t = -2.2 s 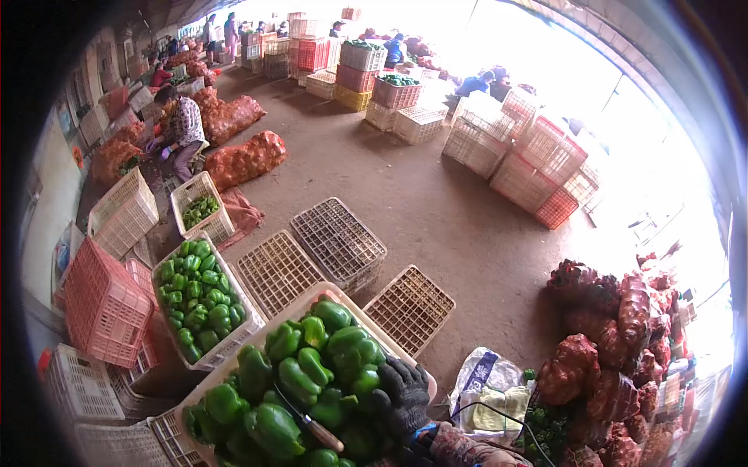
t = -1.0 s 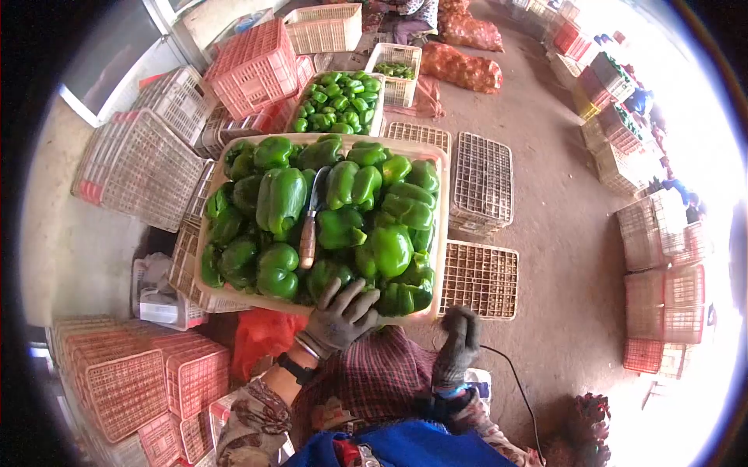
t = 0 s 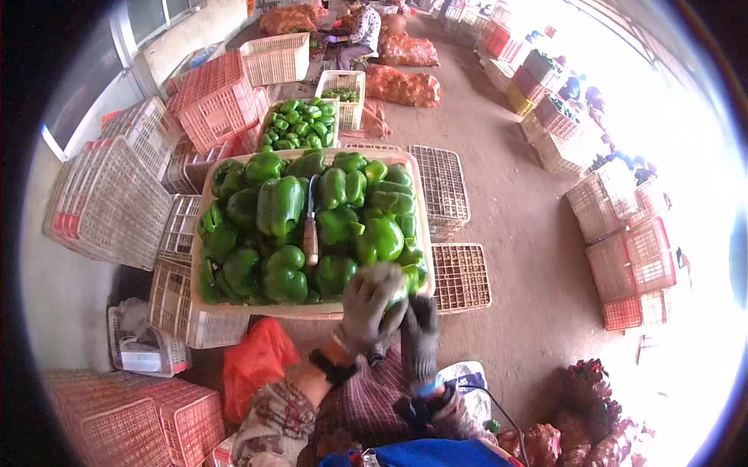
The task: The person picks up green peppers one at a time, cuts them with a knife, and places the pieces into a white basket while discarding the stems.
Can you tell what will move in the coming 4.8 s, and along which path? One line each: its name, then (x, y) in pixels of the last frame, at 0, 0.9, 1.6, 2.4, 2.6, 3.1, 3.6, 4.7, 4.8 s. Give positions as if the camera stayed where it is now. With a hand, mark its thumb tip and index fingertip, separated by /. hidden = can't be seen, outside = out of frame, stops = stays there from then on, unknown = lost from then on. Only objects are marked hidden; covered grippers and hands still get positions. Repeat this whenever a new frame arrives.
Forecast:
curved knife with wooden handle: (311, 222) (311, 222) (307, 210) (348, 192) (353, 256) (363, 347) (371, 407) outside outside
left hand: (402, 295)/(399, 280) (372, 286)/(366, 267) (314, 243)/(301, 229) (378, 215)/(349, 203) (442, 231)/(419, 204) (413, 262)/(374, 236) outside outside outside
right hand: (405, 307)/(406, 301) (365, 256)/(357, 236) (368, 292)/(342, 272) (408, 242)/(389, 218) (428, 217)/(415, 215) (440, 253)/(429, 252) (390, 419)/(381, 413) outside outside

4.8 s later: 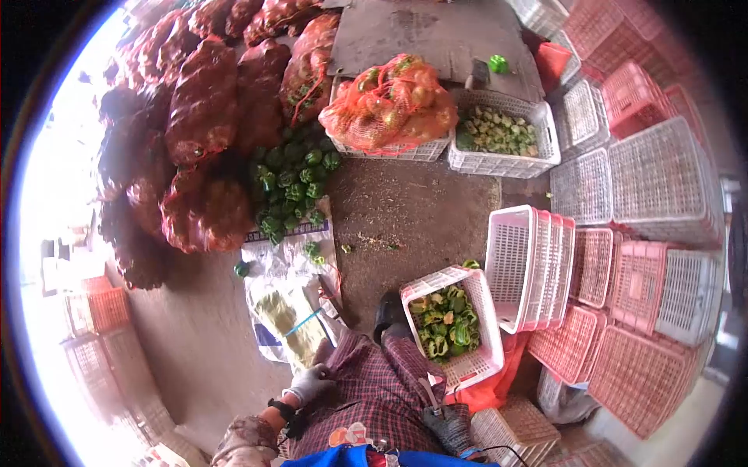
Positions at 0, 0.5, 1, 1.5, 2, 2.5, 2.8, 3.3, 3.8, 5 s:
curved knife with wooden handle: (431, 399) (421, 360) (422, 317) (422, 283) (422, 255) (438, 235) (461, 274) hidden hidden (446, 244)
white and pink plastic basket: (528, 269) (528, 269) (528, 269) (528, 269) (528, 269) (528, 269) (528, 269) (528, 269) (528, 269) (448, 212)
small folding stool with padded seat: (298, 320) (298, 320) (298, 320) (298, 320) (327, 304) (333, 300) (342, 298) hidden hidden hidden
light green pepper piece: (471, 265) (471, 265) (471, 265) (471, 265) (471, 265) (471, 265) (471, 265) (471, 265) (475, 258) (305, 219)
left hand: (332, 385)/(330, 372) (302, 417)/(307, 412) (303, 273)/(308, 272) (330, 242)/(330, 243) (333, 312)/(331, 309) (332, 308)/(331, 310) (348, 291)/(346, 291) (437, 254)/(442, 252) (470, 259)/(471, 257) (306, 232)/(305, 227)
right hand: (424, 420)/(429, 412) (417, 382)/(420, 375) (354, 361)/(359, 364) (376, 342)/(372, 350) (423, 238)/(421, 238) (435, 223)/(434, 219) (472, 260)/(474, 253) (440, 334)/(440, 333) (453, 333)/(457, 334) (455, 246)/(452, 233)

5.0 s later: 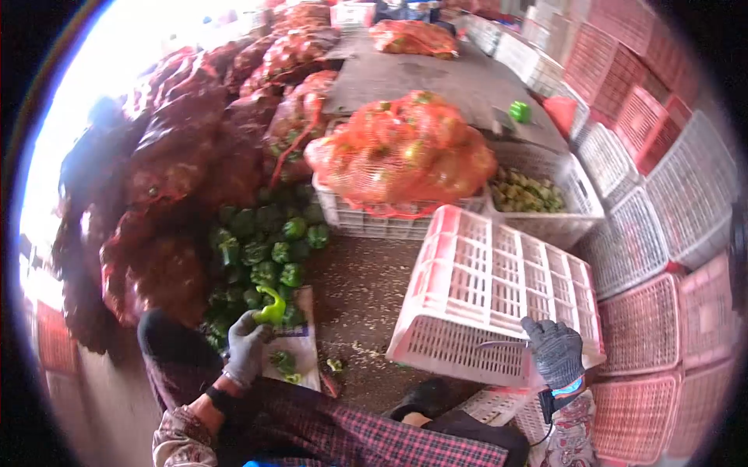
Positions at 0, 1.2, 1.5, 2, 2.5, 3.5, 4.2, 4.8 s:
curved knife with wooden handle: (517, 343) (509, 349) (549, 295) outside (364, 354) (381, 290) (335, 341) (356, 340)
white and pink plastic basket: (497, 298) (382, 283) (401, 280) (384, 302) (380, 312) (340, 337) (377, 297) (385, 306)
light green pepper piece: (271, 307) (365, 285) stops
left hand: (267, 326)/(265, 316) (331, 381)/(336, 349) (359, 367)/(368, 339) (355, 370)/(363, 360) (351, 383)/(362, 366) outside (249, 251)/(255, 249) (297, 400)/(302, 402)
right hand: (536, 342)/(530, 322) (476, 362)/(475, 353) (544, 328)/(560, 307) outside/(422, 464) (369, 375)/(389, 372) (382, 316)/(391, 312) (342, 346)/(348, 339) (350, 347)/(359, 350)

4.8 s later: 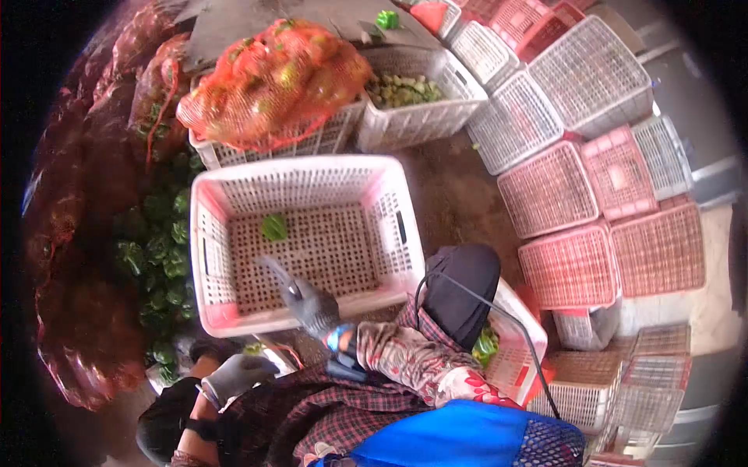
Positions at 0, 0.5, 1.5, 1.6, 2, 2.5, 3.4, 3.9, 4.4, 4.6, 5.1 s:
curved knife with wooden handle: (288, 281) (357, 94) (327, 268) (318, 269) (296, 260) (296, 292) (325, 292) (336, 278) (326, 267) (330, 275) (351, 270)
small green pepper with long stem: hidden hidden (168, 233) (171, 226) (144, 247) (271, 312) (305, 299) (302, 276) (310, 264) (308, 278) (321, 292)
left hand: (267, 372)/(273, 372) (324, 387)/(328, 383) (183, 237)/(163, 228) (185, 230)/(164, 225) (146, 251)/(143, 244) (265, 322)/(256, 293) (304, 310)/(294, 285) (282, 268)/(292, 260) (296, 271)/(285, 257) (308, 292)/(307, 276) (306, 299)/(299, 288)
right hand: (285, 291)/(295, 289) (330, 123)/(331, 128) (321, 289)/(323, 286) (311, 286)/(315, 287) (293, 274)/(292, 269) (281, 327)/(278, 289) (304, 309)/(304, 273) (322, 271)/(315, 278) (308, 275)/(317, 241) (314, 296)/(309, 267) (312, 298)/(321, 285)

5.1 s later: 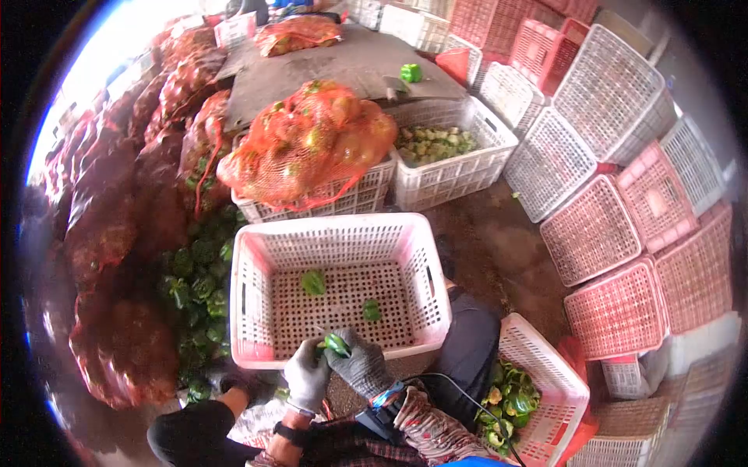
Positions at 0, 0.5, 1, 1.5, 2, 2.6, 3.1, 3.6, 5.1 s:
curved knife with wooden handle: (371, 327) (391, 324) (418, 206) (409, 160) (453, 200) (427, 236) (394, 281) (395, 185) (294, 257)
white and pink plastic basket: (339, 290) (339, 290) (331, 297) (337, 307) (339, 303) (340, 251) stops
small green pepper with long stem: (337, 346) (377, 325) (293, 314) stops
left hand: (325, 350)/(319, 340) (377, 160)/(372, 143) (323, 376)/(324, 352) (319, 381)/(320, 349) (317, 379)/(319, 353) (349, 316)/(346, 293) (354, 399)/(360, 389) (364, 358)/(364, 350) (215, 276)/(203, 280)
right hand: (326, 350)/(336, 339) (378, 313)/(391, 300) (407, 211)/(412, 212) (403, 168)/(410, 166) (444, 204)/(443, 198) (430, 210)/(429, 209) (400, 279)/(398, 272) (398, 193)/(396, 188) (288, 265)/(291, 264)

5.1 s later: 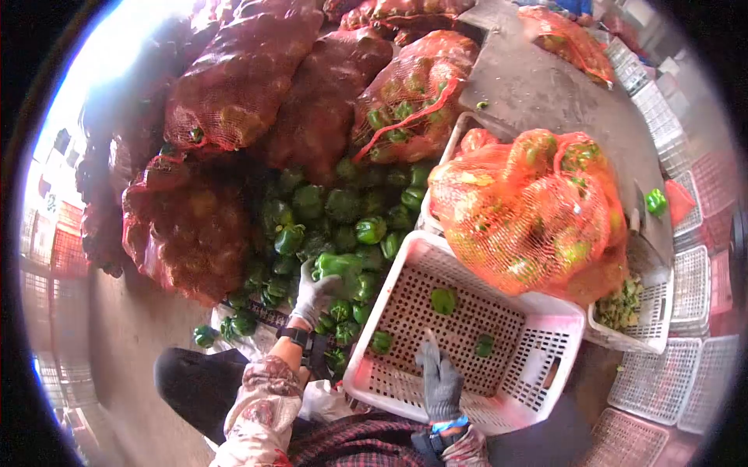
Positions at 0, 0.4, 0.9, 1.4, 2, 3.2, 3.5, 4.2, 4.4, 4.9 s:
curved knife with wooden handle: (435, 350) (456, 385) (505, 430) (464, 420) (471, 426) (465, 401) (463, 410) (502, 393) (477, 398) (602, 393)
large green bell pepper: (338, 273) (438, 406) (488, 435) (473, 395) (460, 419) (452, 402) (450, 418) (450, 381) (462, 384) (462, 384)
left hand: (334, 277)/(318, 260) (419, 399)/(417, 306) (481, 446)/(473, 370) (459, 407)/(447, 328) (454, 435)/(464, 390) (444, 414)/(459, 373) (445, 428)/(467, 396) (457, 352)/(448, 315) (470, 399)/(468, 385) (443, 319)/(441, 310)
right hand: (423, 357)/(425, 349) (452, 383)/(452, 358) (499, 440)/(501, 435) (459, 427)/(464, 418) (436, 442)/(468, 390) (431, 407)/(468, 371) (461, 402)/(461, 385) (479, 399)/(496, 386) (454, 407)/(475, 389) (604, 378)/(586, 378)

